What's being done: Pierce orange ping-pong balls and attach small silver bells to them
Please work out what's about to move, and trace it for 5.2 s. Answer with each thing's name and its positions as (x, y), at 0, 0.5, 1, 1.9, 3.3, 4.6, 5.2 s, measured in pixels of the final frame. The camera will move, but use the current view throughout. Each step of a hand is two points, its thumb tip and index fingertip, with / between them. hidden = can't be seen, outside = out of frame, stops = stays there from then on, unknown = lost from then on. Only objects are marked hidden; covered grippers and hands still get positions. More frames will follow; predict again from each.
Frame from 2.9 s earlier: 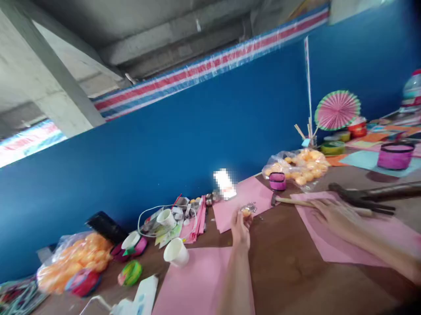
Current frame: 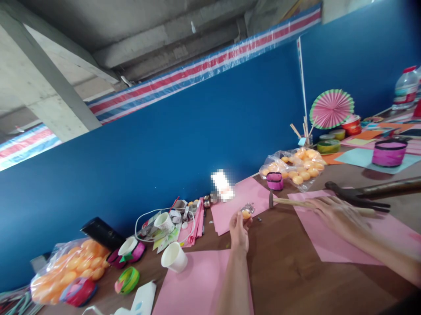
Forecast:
small hammer with light wooden handle: (316, 206) (303, 205) (301, 238) (297, 240) (300, 242) (298, 247) (300, 243)
left hand: (241, 212)/(244, 212) (241, 212)/(243, 207) (246, 213)/(243, 206) (252, 215)/(245, 206) (249, 214)/(248, 208) (244, 211)/(249, 211) (240, 212)/(245, 209)
right hand: (318, 209)/(305, 200) (313, 214)/(306, 206) (298, 238)/(289, 222) (292, 242)/(282, 225) (293, 240)/(283, 226) (291, 240)/(281, 229) (294, 238)/(284, 226)

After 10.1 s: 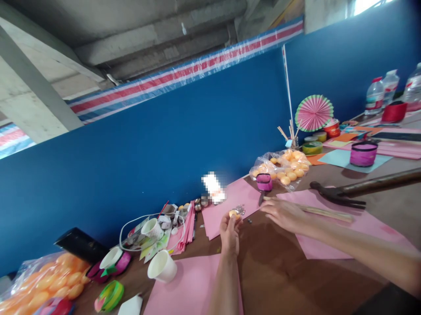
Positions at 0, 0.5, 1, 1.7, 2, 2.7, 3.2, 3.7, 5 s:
left hand: (234, 215)/(233, 212) (232, 215)/(232, 212) (227, 215)/(233, 211) (230, 214)/(232, 210) (235, 214)/(235, 209) (238, 214)/(238, 210) (240, 214)/(238, 208) stops

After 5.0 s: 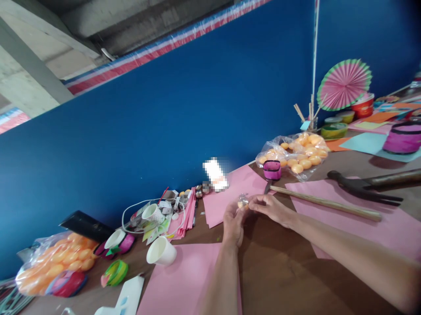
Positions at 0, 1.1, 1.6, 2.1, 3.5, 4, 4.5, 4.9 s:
right hand: (250, 205)/(251, 209) (251, 206)/(252, 208) (251, 206)/(252, 206) (251, 207)/(250, 203) (249, 208)/(245, 199) (249, 209)/(246, 202) (250, 204)/(245, 198) (255, 197)/(251, 195)

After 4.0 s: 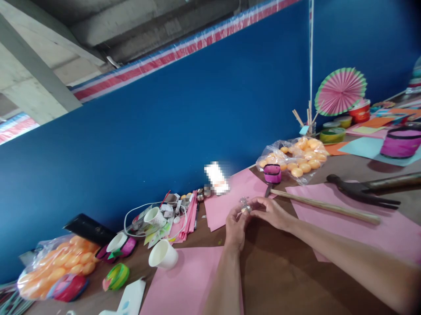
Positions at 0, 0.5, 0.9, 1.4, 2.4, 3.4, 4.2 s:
left hand: (247, 211)/(246, 204) (245, 211)/(243, 204) (241, 209)/(240, 202) (239, 209)/(235, 201) (240, 209)/(237, 200) (244, 211)/(239, 200) (245, 210)/(240, 200)
right hand: (251, 212)/(247, 206) (251, 207)/(246, 202) (256, 201)/(252, 199) (255, 215)/(256, 218) (252, 205)/(254, 212) (253, 206)/(252, 207) (253, 204)/(251, 205)

